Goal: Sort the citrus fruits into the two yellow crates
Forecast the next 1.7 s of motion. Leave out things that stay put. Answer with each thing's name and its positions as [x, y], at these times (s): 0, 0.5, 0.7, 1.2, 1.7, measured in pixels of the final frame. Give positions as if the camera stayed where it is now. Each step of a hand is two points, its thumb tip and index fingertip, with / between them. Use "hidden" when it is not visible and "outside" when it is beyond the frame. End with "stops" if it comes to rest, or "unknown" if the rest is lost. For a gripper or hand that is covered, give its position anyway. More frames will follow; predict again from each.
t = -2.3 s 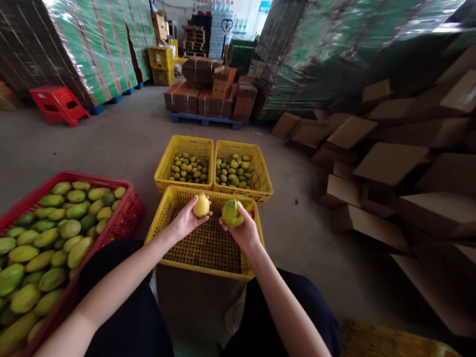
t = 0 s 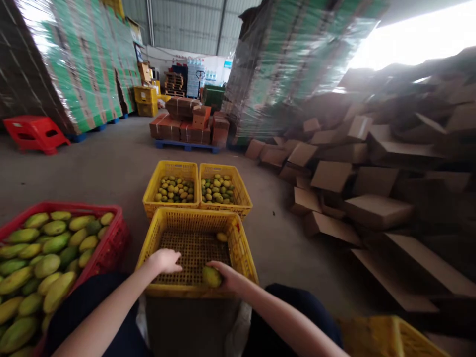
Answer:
yellow-green citrus fruit: [212, 277] [221, 185] hidden hidden hidden
yellow lemon: [222, 237] [222, 237] [222, 237] [222, 239] [199, 241]
left hand: [181, 269]/[180, 260] [177, 261]/[177, 253] [179, 258]/[180, 254] [176, 259]/[178, 253] [194, 230]/[194, 233]
right hand: [209, 253]/[211, 256] [233, 214]/[230, 215] [221, 230]/[221, 230] [217, 236]/[218, 235] [195, 237]/[203, 243]

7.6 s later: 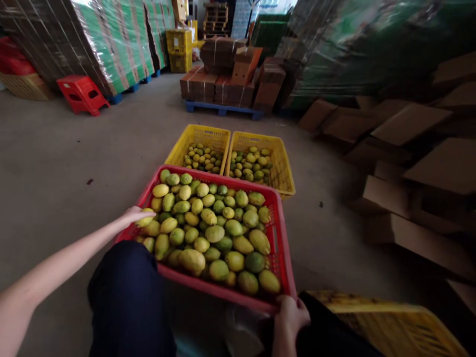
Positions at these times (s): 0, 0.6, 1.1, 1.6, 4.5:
large yellow citrus fruit: hidden [232, 245] [274, 244] [279, 238] [329, 282]
right hand: [282, 293]/[286, 290] [243, 232]/[227, 234] [286, 228]/[269, 229] [290, 224]/[277, 224] [356, 272]/[331, 267]

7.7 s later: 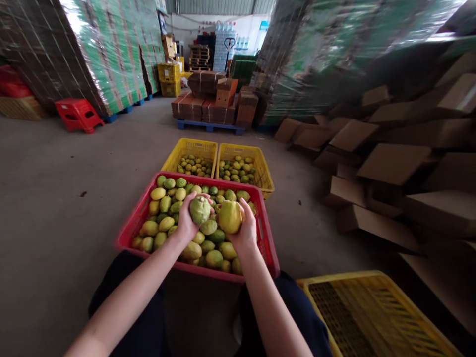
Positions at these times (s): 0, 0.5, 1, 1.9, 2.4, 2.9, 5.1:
large yellow citrus fruit: [230, 216] [230, 227] [228, 212] [227, 216] [224, 211] [225, 213] hidden
left hand: [197, 194]/[205, 197] [199, 201]/[202, 205] [198, 195]/[207, 197] [194, 193]/[201, 198] [191, 192]/[197, 193] [192, 194]/[201, 194] [163, 244]/[165, 242]
right hand: [238, 198]/[231, 203] [235, 212]/[232, 214] [234, 202]/[229, 202] [232, 204]/[227, 202] [230, 197]/[225, 201] [229, 200]/[225, 201] [234, 223]/[236, 220]

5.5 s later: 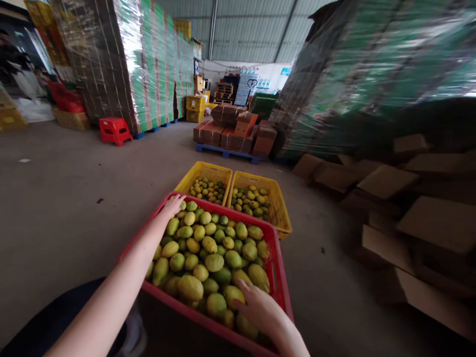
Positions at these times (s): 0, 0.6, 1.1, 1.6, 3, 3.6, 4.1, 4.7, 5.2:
large oval green citrus fruit: hidden [209, 217] [258, 261] [266, 266] [248, 248] [252, 254] [243, 263] [243, 248] [236, 246]
smooth yellow lemon: hidden hidden hidden [191, 244] [221, 243] [222, 245] [221, 245] [218, 241] [213, 234]
left hand: [179, 209]/[185, 199] [208, 218]/[210, 207] [186, 251]/[191, 244] [196, 243]/[202, 227] [214, 250]/[222, 231] [212, 249]/[226, 239] [219, 233]/[222, 251] [222, 238]/[225, 221] [210, 221]/[214, 222]
right hand: [237, 300]/[234, 281] [235, 248]/[235, 240] [261, 248]/[260, 250] [268, 252]/[268, 253] [240, 263]/[263, 242] [240, 272]/[267, 256] [246, 242]/[236, 250] [237, 257]/[252, 241] [239, 255]/[244, 235]

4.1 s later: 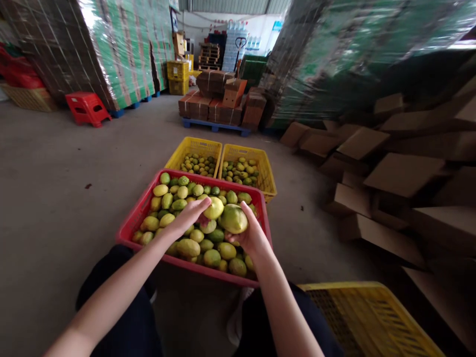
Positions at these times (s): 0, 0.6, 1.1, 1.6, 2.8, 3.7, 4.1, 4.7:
large oval green citrus fruit: [234, 219] [233, 207] [227, 205] [230, 217] [229, 219] [231, 219] [227, 215] [226, 210]
smooth yellow lemon: [213, 207] [210, 204] [205, 199] [197, 204] [200, 207] [198, 210] [198, 209] [203, 202]
left hand: [210, 197]/[214, 213] [213, 200]/[215, 187] [201, 188]/[205, 189] [196, 190]/[203, 196] [199, 193]/[205, 197] [196, 198]/[200, 200] [193, 199]/[204, 197] [199, 195]/[205, 192]
right hand: [236, 202]/[227, 210] [227, 214]/[240, 200] [229, 212]/[233, 196] [235, 206]/[235, 206] [235, 204]/[232, 206] [234, 207]/[232, 207] [235, 206]/[230, 203] [228, 206]/[233, 199]

